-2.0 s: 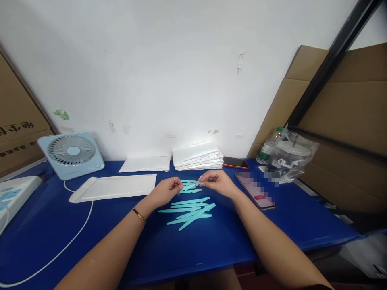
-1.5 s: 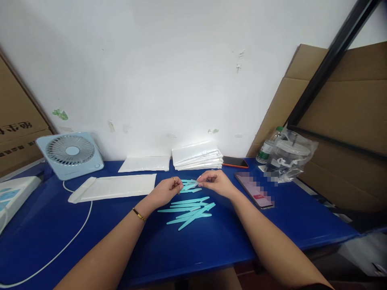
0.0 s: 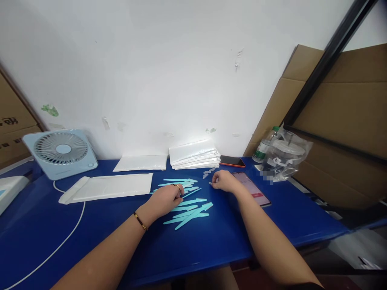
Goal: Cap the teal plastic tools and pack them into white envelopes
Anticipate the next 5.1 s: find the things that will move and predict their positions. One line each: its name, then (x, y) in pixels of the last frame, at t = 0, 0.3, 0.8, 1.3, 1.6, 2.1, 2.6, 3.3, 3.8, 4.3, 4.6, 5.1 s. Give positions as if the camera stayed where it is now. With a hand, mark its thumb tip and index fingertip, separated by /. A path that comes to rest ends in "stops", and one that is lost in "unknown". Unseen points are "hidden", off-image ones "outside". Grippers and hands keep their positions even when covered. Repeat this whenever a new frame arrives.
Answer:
teal plastic tool: (189, 203) (189, 203) (189, 203) (189, 203) (189, 203) (182, 184) (182, 180) (180, 182) hidden hidden hidden hidden
teal plastic tool: (179, 209) (179, 209) (179, 209) (179, 209) (179, 209) (179, 209) (179, 209) (179, 209) (181, 204) (182, 187) (185, 187) hidden
small clear plastic cap: (210, 183) (206, 187) (199, 189) (194, 189) hidden hidden hidden hidden hidden hidden hidden hidden
small clear plastic cap: hidden hidden hidden hidden (217, 175) (212, 173) (201, 177) hidden hidden hidden hidden hidden
small clear plastic cap: hidden hidden hidden hidden hidden hidden hidden hidden (211, 175) (198, 184) (194, 186) hidden
left hand: (181, 199)/(181, 201) (179, 193)/(178, 198) (175, 193)/(176, 197) (176, 192)/(178, 195) (185, 205)/(184, 201) (178, 189)/(177, 192) (175, 185)/(173, 187) (174, 185)/(173, 188) (177, 204)/(176, 206) (177, 188)/(177, 192) (179, 188)/(179, 192) (187, 204)/(185, 199)
right hand: (213, 186)/(214, 184) (211, 191)/(209, 188) (202, 193)/(201, 191) (197, 193)/(195, 190) (221, 174)/(216, 172) (213, 175)/(215, 173) (205, 178)/(204, 176) (205, 175)/(204, 174) (213, 177)/(213, 177) (201, 184)/(199, 184) (197, 187)/(195, 187) (207, 178)/(205, 175)

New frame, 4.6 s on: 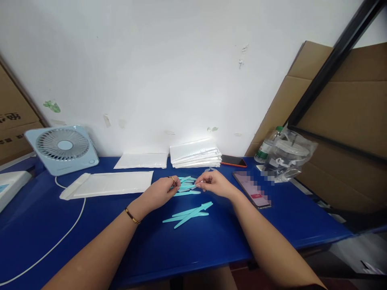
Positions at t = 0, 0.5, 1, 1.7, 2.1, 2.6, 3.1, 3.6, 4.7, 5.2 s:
teal plastic tool: (193, 214) (193, 214) (186, 186) (183, 184) hidden hidden hidden hidden hidden hidden
teal plastic tool: (187, 212) (187, 212) (187, 212) (187, 212) (187, 212) (184, 181) (182, 179) (183, 177) (183, 179) hidden
small clear plastic cap: (203, 177) (203, 177) (204, 172) (196, 182) hidden hidden hidden hidden hidden hidden
small clear plastic cap: hidden hidden hidden hidden (212, 169) (213, 169) (202, 174) (201, 171) (199, 175) hidden
left hand: (179, 187)/(178, 191) (187, 203)/(185, 198) (182, 192)/(180, 195) (178, 186)/(175, 189) (187, 210)/(188, 203) (179, 184)/(178, 190) (176, 180)/(174, 185) (175, 179)/(174, 184) (175, 180)/(173, 185) (186, 205)/(185, 196)
right hand: (197, 186)/(195, 186) (208, 177)/(206, 175) (207, 173)/(206, 175) (198, 183)/(195, 184) (217, 170)/(214, 169) (214, 168)/(213, 170) (206, 172)/(204, 171) (205, 176)/(205, 174) (202, 178)/(201, 178) (208, 174)/(206, 171)

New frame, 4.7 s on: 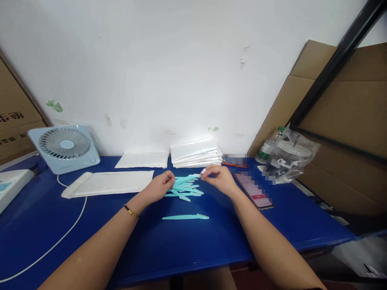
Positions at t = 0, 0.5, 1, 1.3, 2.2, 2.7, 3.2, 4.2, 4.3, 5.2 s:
bunch of teal plastic tools: (185, 188) (185, 188) (185, 188) (185, 188) (186, 187) (188, 194) (187, 194) (161, 169) (140, 174) (163, 187)
teal plastic tool: (186, 217) (186, 217) (183, 181) (184, 179) hidden hidden hidden hidden hidden hidden
left hand: (175, 180)/(174, 185) (186, 205)/(186, 195) (180, 186)/(179, 189) (180, 185)/(178, 187) (180, 194)/(179, 181) (180, 199)/(180, 195) (182, 201)/(182, 194) unknown
right hand: (202, 178)/(202, 178) (208, 174)/(206, 171) (206, 171)/(204, 172) (202, 176)/(201, 176) (193, 202)/(188, 175) (195, 200)/(191, 192) (192, 192)/(188, 190) (164, 173)/(164, 172) (155, 198)/(155, 196) (184, 177)/(181, 179)

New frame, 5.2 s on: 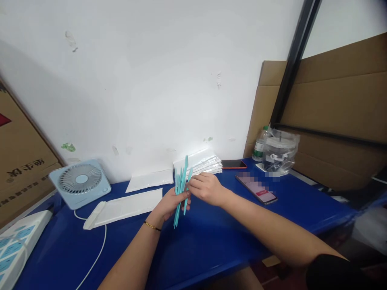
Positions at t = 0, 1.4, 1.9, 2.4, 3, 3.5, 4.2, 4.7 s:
bunch of teal plastic tools: (180, 193) (188, 186) (189, 195) (196, 197) (202, 206) (210, 215) (216, 191) (219, 192)
white padded envelope: (126, 208) (126, 208) (126, 208) (126, 208) (126, 208) (126, 208) (145, 200) (172, 234)
right hand: (192, 186)/(191, 189) (176, 192)/(176, 171) (176, 189)/(177, 189) (195, 170)/(200, 183) (207, 222)/(207, 217) (211, 238)/(209, 233) (223, 200)/(223, 199) (230, 196)/(226, 193)

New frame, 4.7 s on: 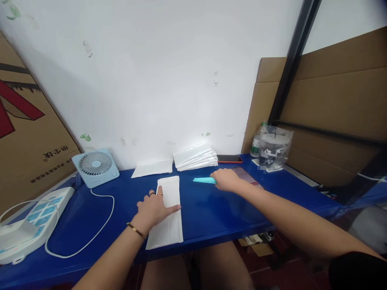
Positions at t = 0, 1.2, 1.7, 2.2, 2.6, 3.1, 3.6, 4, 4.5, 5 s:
bunch of teal plastic tools: (209, 180) (197, 193) (201, 187) (205, 196) (207, 197) (210, 198) (215, 163) hidden hidden hidden
white padded envelope: (166, 212) (172, 205) (170, 204) (180, 203) (177, 205) (186, 202) (196, 172) (208, 171) (203, 221) (200, 211)
left hand: (177, 204)/(159, 187) (196, 196)/(192, 192) (194, 196)/(192, 189) (163, 198)/(157, 187) (152, 193)/(153, 188) (171, 208)/(167, 193) (180, 206)/(170, 184) (200, 205)/(189, 178) (196, 242)/(207, 239) (199, 239)/(204, 234)
right hand: (218, 184)/(215, 182) (202, 191)/(188, 175) (202, 172)/(195, 170) (215, 176)/(204, 176) (205, 176)/(199, 177) (208, 187)/(212, 190) (209, 145)/(215, 151) (220, 151)/(224, 154) (226, 246)/(222, 239) (220, 251)/(210, 243)

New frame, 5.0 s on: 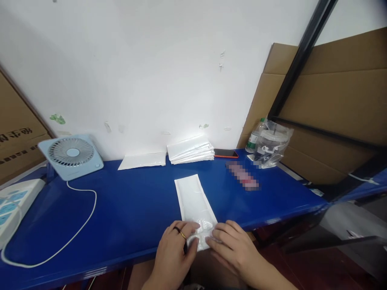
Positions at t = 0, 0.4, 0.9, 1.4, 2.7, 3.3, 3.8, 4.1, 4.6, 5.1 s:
white padded envelope: (195, 208) (186, 200) (139, 154) (147, 158) stops
white padded envelope: (189, 147) (189, 147) (189, 147) (185, 147) (167, 180) (143, 163) (123, 172) (112, 178) (114, 186) (114, 186)
bunch of teal plastic tools: hidden hidden hidden hidden (206, 181) (191, 185) (186, 189) (190, 188) (193, 187) (190, 192)
left hand: (194, 240)/(200, 234) (175, 225)/(183, 221) (119, 221)/(121, 206) (134, 221)/(139, 208) (164, 187)/(174, 174) (150, 170)/(157, 162) unknown
right hand: (216, 252)/(206, 244) (189, 222)/(183, 220) (147, 146)/(150, 151) (201, 147)/(197, 145) (206, 157)/(200, 161) (198, 196)/(188, 176) (198, 195)/(188, 177) (214, 181)/(208, 164) (211, 196)/(199, 175) (198, 176)/(199, 175)

